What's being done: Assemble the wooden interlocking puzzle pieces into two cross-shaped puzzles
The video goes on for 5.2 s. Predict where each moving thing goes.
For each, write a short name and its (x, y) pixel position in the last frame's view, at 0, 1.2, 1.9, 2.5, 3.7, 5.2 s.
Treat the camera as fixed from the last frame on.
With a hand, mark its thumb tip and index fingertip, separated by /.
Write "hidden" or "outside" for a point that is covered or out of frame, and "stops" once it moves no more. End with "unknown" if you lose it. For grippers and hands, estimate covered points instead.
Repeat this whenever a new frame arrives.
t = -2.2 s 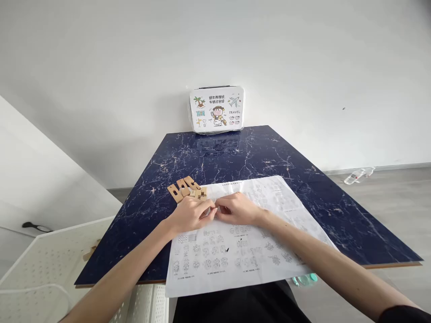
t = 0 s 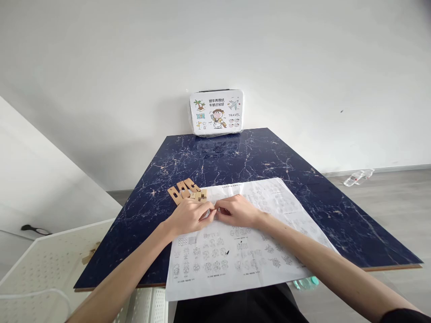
flat slotted wooden piece: (174, 195) (174, 195) hidden hidden (179, 185) hidden
left hand: (214, 212)/(211, 215) (207, 200)/(206, 205) (192, 185)/(194, 181) (190, 185)/(190, 183) (189, 188)/(179, 172) unknown

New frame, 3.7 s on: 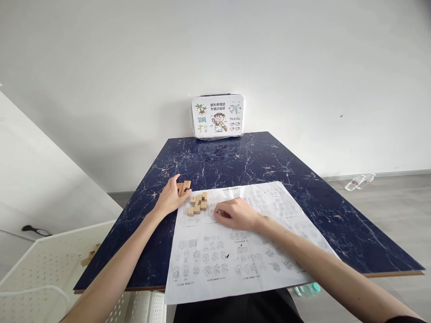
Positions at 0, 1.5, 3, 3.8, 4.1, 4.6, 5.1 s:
flat wooden piece with side notch: (192, 187) (192, 187) (195, 183) (213, 191) (216, 187) (217, 185) (220, 185)
flat slotted wooden piece: (187, 186) hidden (187, 180) (195, 200) (197, 198) (193, 194) (190, 190)
flat slotted wooden piece: (180, 188) hidden (181, 183) (199, 188) (203, 183) (203, 184) hidden
right hand: (218, 214)/(219, 219) (218, 213)/(218, 219) (215, 207)/(215, 210) (223, 189)/(225, 199) (225, 186)/(231, 198) (226, 183)/(231, 196) (228, 183)/(232, 195)

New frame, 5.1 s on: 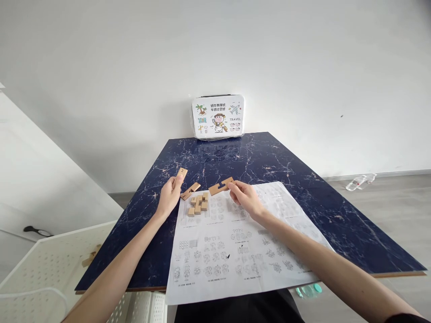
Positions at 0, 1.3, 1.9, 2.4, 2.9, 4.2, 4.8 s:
flat wooden piece with side notch: (221, 186) (220, 207) (219, 211) stops
flat slotted wooden piece: (191, 190) (195, 179) (217, 201) (221, 186) (221, 185) (219, 196) (222, 203)
flat slotted wooden piece: hidden (180, 184) (200, 192) (195, 192) (196, 190) (210, 209) (206, 204)
right hand: (228, 184)/(232, 195) (225, 197)/(230, 200) (222, 198)/(216, 194) (224, 188)/(229, 210) (222, 188)/(215, 198) (220, 192)/(221, 197) (217, 202)/(220, 204)

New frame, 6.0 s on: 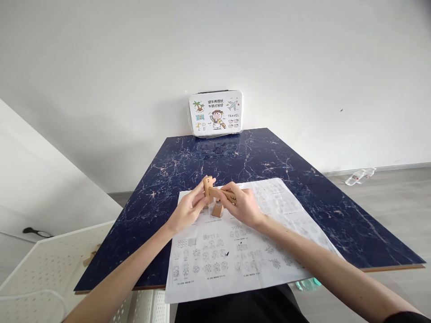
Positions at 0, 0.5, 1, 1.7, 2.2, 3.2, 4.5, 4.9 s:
flat wooden piece with side notch: (217, 210) (217, 210) (217, 210) hidden hidden hidden (224, 197) (230, 196)
flat slotted wooden piece: (221, 195) (223, 192) (215, 192) (218, 198) (215, 207) (208, 200) (202, 196) (202, 196)
flat slotted wooden piece: (209, 188) (212, 191) (210, 193) (213, 199) (209, 211) (213, 201) (198, 184) (199, 184)
left hand: (211, 198)/(212, 174) (212, 198)/(214, 176) (208, 193)/(212, 184) (207, 193)/(213, 184) (207, 194)/(214, 198) (217, 223)/(215, 187) (194, 178)/(203, 184) (195, 179)/(203, 185)
right hand: (220, 194)/(222, 195) (219, 189)/(223, 194) (221, 185)/(221, 192) (217, 189)/(219, 197) (212, 198)/(216, 209) (219, 190)/(214, 199) (219, 194)/(222, 198) (228, 197)/(231, 192)

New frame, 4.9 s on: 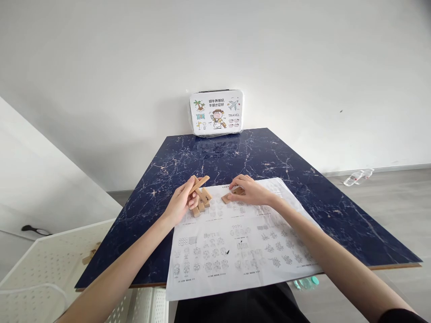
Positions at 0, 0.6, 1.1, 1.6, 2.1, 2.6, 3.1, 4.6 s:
flat wooden piece with side notch: (231, 195) (223, 186) (222, 181) (218, 187) (218, 193) (214, 200) (212, 200) (206, 206)
flat slotted wooden piece: (203, 195) (203, 198) (207, 200) (207, 204) (209, 207) (212, 214) stops
flat slotted wooden piece: (200, 183) (202, 186) (206, 191) (206, 195) (205, 202) (206, 209) (206, 212) (207, 198)
left hand: (196, 178)/(204, 184) (198, 180)/(206, 187) (201, 182)/(208, 193) (203, 184)/(208, 199) (204, 185)/(208, 201) (207, 189)/(211, 199) (207, 188)/(207, 201) (203, 186)/(210, 193)
right hand: (229, 196)/(232, 192) (226, 185)/(225, 185) (228, 184)/(220, 180) (225, 190)/(224, 195) (225, 193)/(223, 195) (219, 201)/(218, 206) (218, 201)/(216, 203) (218, 200)/(220, 212)

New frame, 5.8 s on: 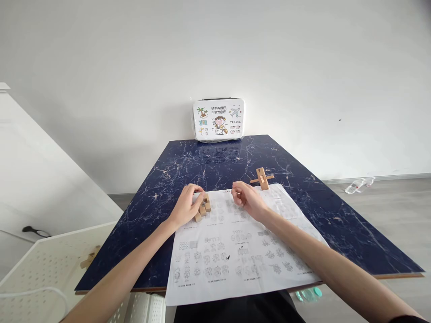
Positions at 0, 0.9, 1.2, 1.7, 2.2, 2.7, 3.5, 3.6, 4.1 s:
notched wooden block: hidden hidden hidden hidden hidden (217, 208) (217, 205) (216, 202) (215, 193)
left hand: (204, 193)/(205, 194) (212, 215)/(205, 191) (207, 213)/(198, 189) (211, 213)/(203, 199) (215, 216)/(208, 201) (217, 220)/(214, 198) (213, 225)/(212, 198) (211, 223)/(211, 201) (214, 214)/(209, 192)
right hand: (233, 183)/(237, 190) (220, 200)/(225, 206) (220, 201)/(224, 207) (220, 202)/(224, 207) (219, 203)/(223, 208) (218, 202)/(218, 201) (220, 196)/(222, 198) (221, 194)/(224, 196) (224, 191)/(225, 191)

